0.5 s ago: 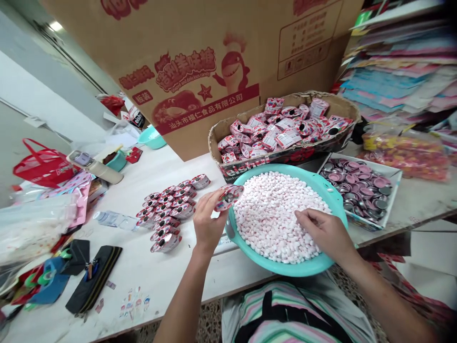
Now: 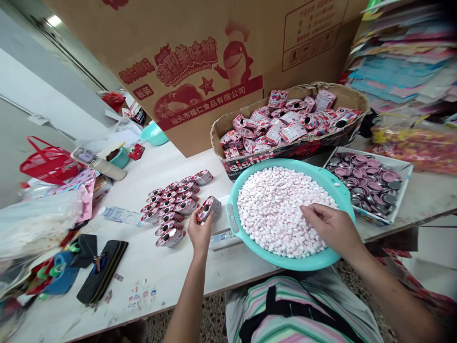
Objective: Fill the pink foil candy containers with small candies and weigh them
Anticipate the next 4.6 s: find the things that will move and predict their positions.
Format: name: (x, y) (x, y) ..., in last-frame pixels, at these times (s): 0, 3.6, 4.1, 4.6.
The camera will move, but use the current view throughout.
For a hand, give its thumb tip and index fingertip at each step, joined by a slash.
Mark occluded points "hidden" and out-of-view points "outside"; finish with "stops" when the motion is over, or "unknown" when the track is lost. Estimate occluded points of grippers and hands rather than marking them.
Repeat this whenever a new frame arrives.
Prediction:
pink foil candy container: (208, 209) (203, 184) stops
pink foil candy container: hidden (290, 132) (261, 128) (229, 232)
left hand: (212, 211)/(202, 207) (302, 136)/(284, 132) (272, 133)/(247, 127) (236, 239)/(224, 222)

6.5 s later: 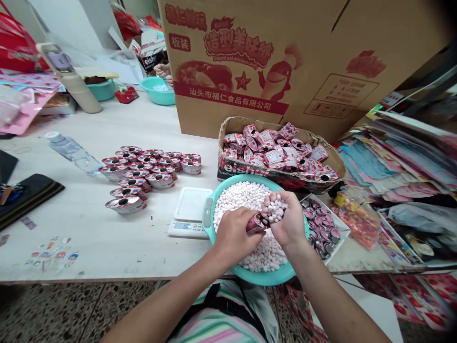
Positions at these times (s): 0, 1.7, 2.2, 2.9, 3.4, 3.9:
pink foil candy container: (258, 223) (244, 212) (246, 218) (249, 225) stops
left hand: (262, 233)/(263, 215) (243, 222)/(240, 206) unknown
right hand: (278, 191)/(277, 202) (272, 204)/(269, 205) unknown

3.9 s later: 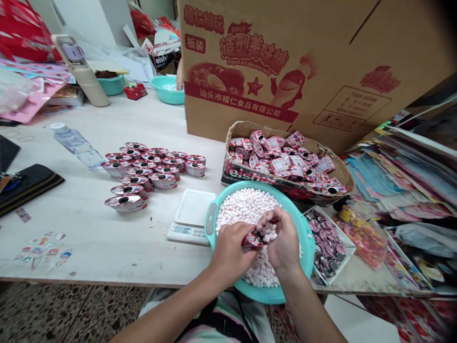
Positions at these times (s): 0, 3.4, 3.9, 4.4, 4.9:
pink foil candy container: (255, 238) (189, 172) (192, 176) (198, 203) (196, 202)
left hand: (255, 248)/(261, 230) (174, 204)/(176, 197) (192, 177)/(193, 177) (192, 210)/(196, 205) (181, 213)/(180, 197)

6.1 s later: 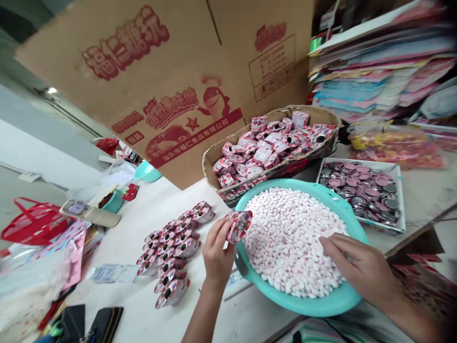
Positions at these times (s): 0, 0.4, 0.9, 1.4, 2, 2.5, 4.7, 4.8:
pink foil candy container: (239, 226) (238, 221) (228, 224) (194, 246) (219, 245) (220, 245) (204, 239) (207, 245)
left hand: (231, 231)/(235, 217) (231, 229)/(234, 216) (232, 232)/(222, 220) (200, 251)/(188, 245) (222, 257)/(206, 245) (213, 274)/(202, 265) (209, 245)/(198, 239) (210, 251)/(200, 244)
right hand: (320, 244)/(334, 260) (321, 243)/(336, 261) (323, 245)/(337, 262) (324, 248)/(327, 254) (325, 246)/(330, 254) (326, 246)/(330, 253) unknown

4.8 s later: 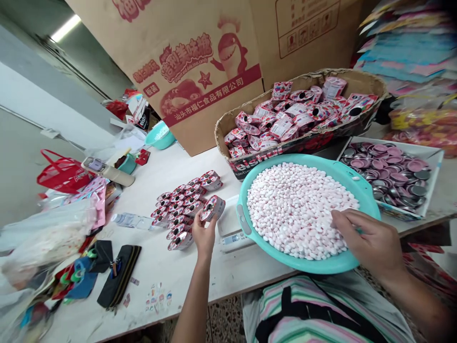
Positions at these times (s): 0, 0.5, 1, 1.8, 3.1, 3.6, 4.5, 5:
pink foil candy container: (212, 209) (221, 213) (221, 212) (221, 212) (239, 189) (214, 210) (225, 213) (225, 213)
left hand: (215, 214)/(206, 207) (224, 220)/(216, 211) (223, 221)/(213, 211) (222, 222)/(212, 212) (234, 196)/(232, 182) (219, 214)/(212, 209) (209, 237)/(202, 229) (216, 266)/(215, 257)

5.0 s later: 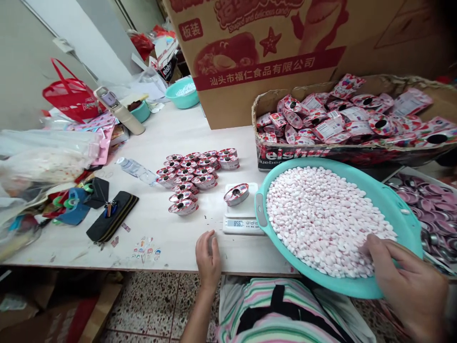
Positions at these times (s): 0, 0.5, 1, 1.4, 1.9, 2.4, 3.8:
right hand: (370, 241)/(366, 247) (328, 235)/(328, 229) (294, 221)/(294, 217) (299, 220)/(299, 221) (280, 203)/(282, 201) (231, 197)/(234, 198) (229, 194)/(234, 192)

